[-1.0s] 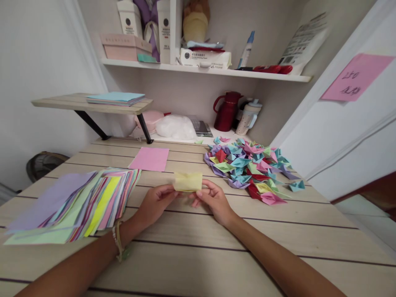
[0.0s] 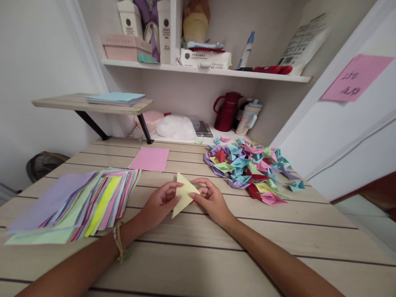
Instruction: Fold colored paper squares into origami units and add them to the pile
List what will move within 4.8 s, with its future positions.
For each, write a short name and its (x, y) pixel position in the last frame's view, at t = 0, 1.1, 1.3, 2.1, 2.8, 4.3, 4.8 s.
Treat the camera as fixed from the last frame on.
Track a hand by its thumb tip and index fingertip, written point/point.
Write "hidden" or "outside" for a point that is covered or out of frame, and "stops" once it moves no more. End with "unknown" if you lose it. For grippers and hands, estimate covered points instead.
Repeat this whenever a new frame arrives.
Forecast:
pale yellow origami paper: (184, 194) (186, 205) (186, 205) (187, 201) (196, 201) (184, 196) (184, 195)
left hand: (182, 198)/(183, 187) (188, 214)/(186, 184) (188, 214)/(187, 184) (187, 206)/(178, 173) (192, 213)/(194, 187) (175, 190)/(175, 189) (179, 193)/(178, 195)
right hand: (191, 194)/(192, 185) (184, 200)/(184, 187) (184, 199)/(185, 187) (192, 194)/(184, 187) (194, 198)/(188, 188) (192, 196)/(192, 191) (190, 196)/(186, 193)

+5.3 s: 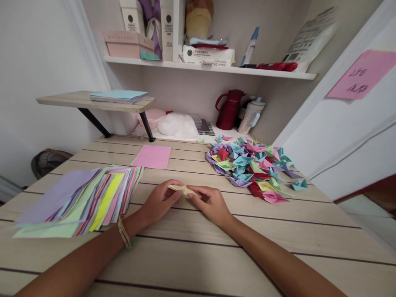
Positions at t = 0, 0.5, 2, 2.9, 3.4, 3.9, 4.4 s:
pale yellow origami paper: (184, 191) (187, 199) (191, 195) (187, 192) (191, 192) (188, 201) (188, 195)
left hand: (183, 192)/(184, 187) (185, 199)/(190, 187) (189, 200)/(186, 197) (185, 194)/(182, 185) (188, 199)/(184, 201) (187, 204)/(182, 196) (183, 191)/(181, 188)
right hand: (190, 196)/(186, 188) (193, 193)/(188, 188) (191, 199)/(187, 186) (188, 195)/(189, 183) (194, 189)/(194, 179) (192, 194)/(186, 193) (193, 190)/(190, 174)

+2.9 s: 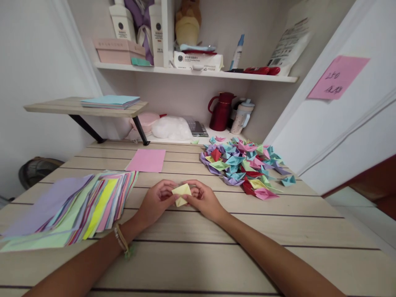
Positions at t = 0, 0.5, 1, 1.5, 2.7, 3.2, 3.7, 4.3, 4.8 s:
pale yellow origami paper: (182, 194) (186, 194) (183, 203) (183, 197) (177, 194) (178, 192) (176, 192) (184, 196) (181, 196)
left hand: (180, 196)/(177, 187) (183, 201)/(179, 203) (182, 206)/(177, 199) (178, 193)/(176, 190) (177, 197)/(178, 197) (178, 197)/(180, 191) (178, 196)/(181, 188) (183, 205)/(185, 193) (178, 201)/(181, 192)
right hand: (183, 197)/(184, 185) (189, 190)/(188, 181) (187, 196)/(181, 195) (188, 191)/(185, 176) (185, 197)/(180, 195) (184, 198)/(179, 192) (184, 199)/(179, 190) (187, 199)/(182, 195) (187, 198)/(180, 192)

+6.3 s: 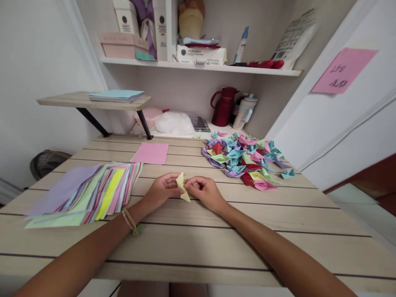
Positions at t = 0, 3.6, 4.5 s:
pale yellow origami paper: (183, 187) (227, 157) (227, 157)
lavender origami paper: (64, 190) (71, 177) (165, 166)
left hand: (185, 193)/(184, 179) (92, 191)/(75, 178) (158, 167)/(155, 166)
right hand: (187, 187)/(186, 189) (171, 187)/(171, 174) (190, 165)/(185, 161)

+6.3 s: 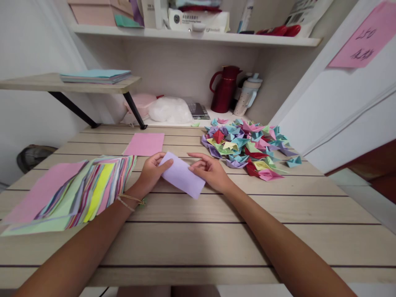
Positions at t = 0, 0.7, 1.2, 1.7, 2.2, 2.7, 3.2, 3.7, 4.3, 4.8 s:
lavender origami paper: (183, 175) (175, 163) (189, 158) (185, 156) (174, 169) (178, 163) (183, 164) (180, 168) (184, 166) (182, 164)
left hand: (175, 162)/(172, 159) (173, 163)/(167, 153) (182, 172)/(177, 154) (179, 164)/(177, 166) (173, 160)/(177, 158) (177, 173)/(180, 155) (181, 172)/(170, 146) (184, 182)/(180, 161) (183, 173)/(181, 161) (184, 172)/(182, 164)
right hand: (191, 168)/(189, 156) (186, 179)/(179, 165) (186, 170)/(189, 161) (192, 161)/(192, 164) (183, 178)/(181, 171) (184, 172)/(182, 170) (188, 167)/(190, 159) (184, 172)/(183, 159) (187, 169)/(184, 161) (186, 168)/(183, 161)

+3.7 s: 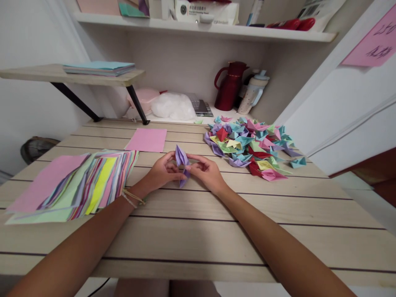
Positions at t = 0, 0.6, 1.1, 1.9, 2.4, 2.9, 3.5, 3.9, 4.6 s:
left hand: (186, 179)/(182, 158) (185, 170)/(183, 157) (185, 169)/(184, 161) (183, 168)/(187, 161) (181, 164)/(181, 158) (179, 160)/(178, 158) (178, 161)/(174, 160) (178, 164)/(179, 157) (179, 160)/(180, 159)
right hand: (186, 169)/(185, 156) (189, 166)/(186, 157) (188, 165)/(185, 158) (193, 169)/(186, 159) (192, 168)/(190, 158) (194, 161)/(191, 157) (194, 160)/(194, 157) (195, 160)/(195, 156) (187, 168)/(184, 160)

